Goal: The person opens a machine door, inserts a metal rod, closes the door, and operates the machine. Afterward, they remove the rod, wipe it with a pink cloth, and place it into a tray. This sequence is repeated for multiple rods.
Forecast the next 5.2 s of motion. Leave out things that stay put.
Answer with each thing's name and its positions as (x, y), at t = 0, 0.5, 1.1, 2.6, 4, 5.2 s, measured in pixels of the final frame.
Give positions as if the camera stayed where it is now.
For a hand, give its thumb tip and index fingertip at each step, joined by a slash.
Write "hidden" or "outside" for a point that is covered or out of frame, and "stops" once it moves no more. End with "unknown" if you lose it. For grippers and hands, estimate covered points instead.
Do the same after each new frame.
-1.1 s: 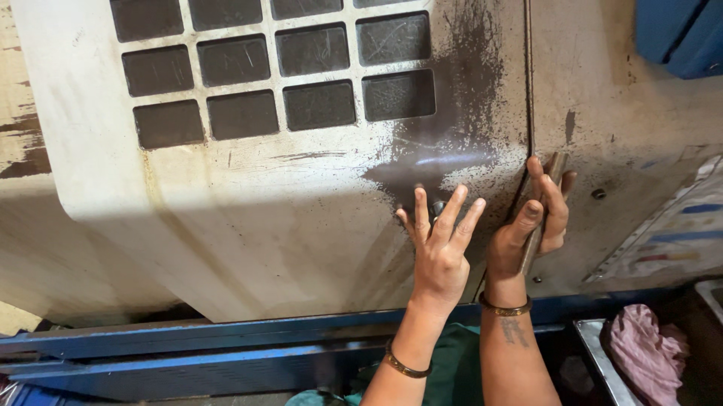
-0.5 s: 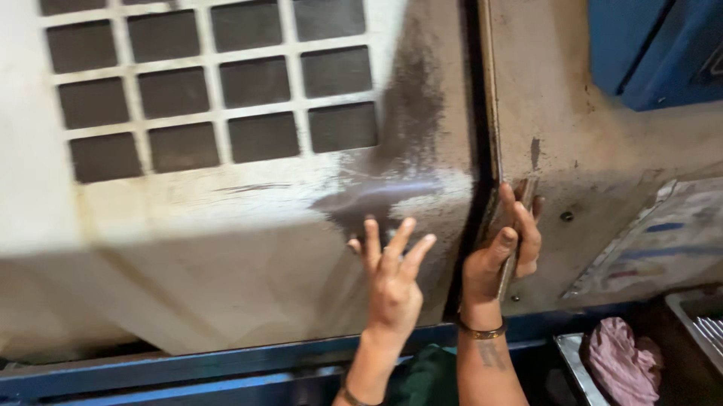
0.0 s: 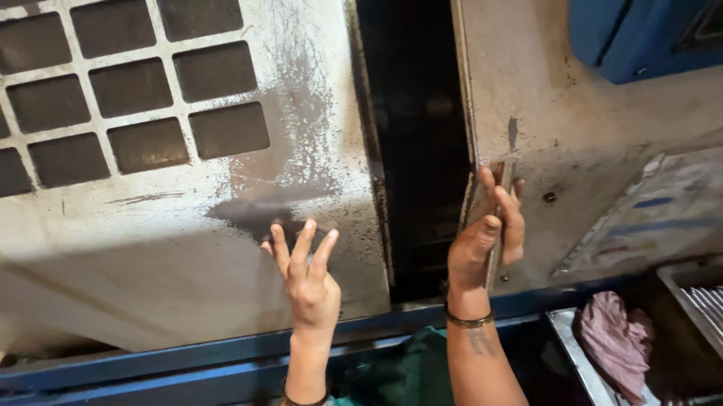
sliding machine door with grid window: (127, 198) (102, 204) (107, 209) (121, 207) (121, 207) (206, 177)
dull metal rod: (499, 226) (457, 200) (358, 129) (370, 125) (372, 121) (354, 119)
left hand: (314, 258)/(336, 235) (272, 263)/(283, 234) (272, 274)/(285, 247) (290, 272)/(302, 245) (290, 263)/(303, 234) (278, 247)/(289, 221)
right hand: (493, 219)/(498, 186) (417, 190)/(392, 176) (347, 121)/(336, 120) (351, 152)/(388, 117) (340, 153)/(383, 102) unknown

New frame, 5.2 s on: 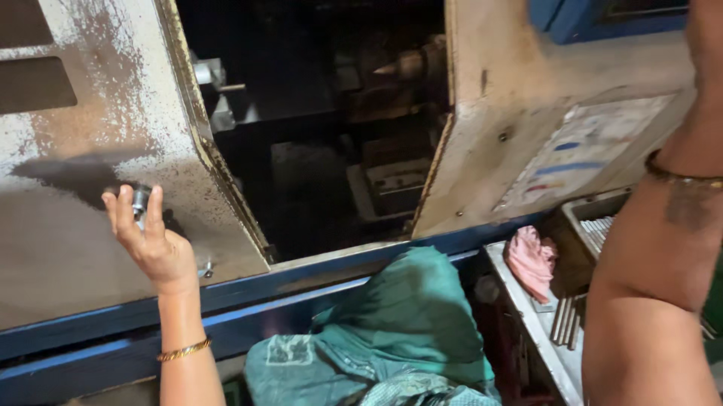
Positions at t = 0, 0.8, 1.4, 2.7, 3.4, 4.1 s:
sliding machine door with grid window: (56, 141) (40, 165) (89, 142) (132, 213) stops
shiny metal rod: hidden (506, 120) (348, 257) hidden (365, 309) (468, 344)
left hand: (152, 216)/(161, 189) (225, 222)/(237, 201) (264, 220)/(248, 198) (263, 327)/(259, 325) (338, 326)/(350, 300) (451, 353)/(465, 350)

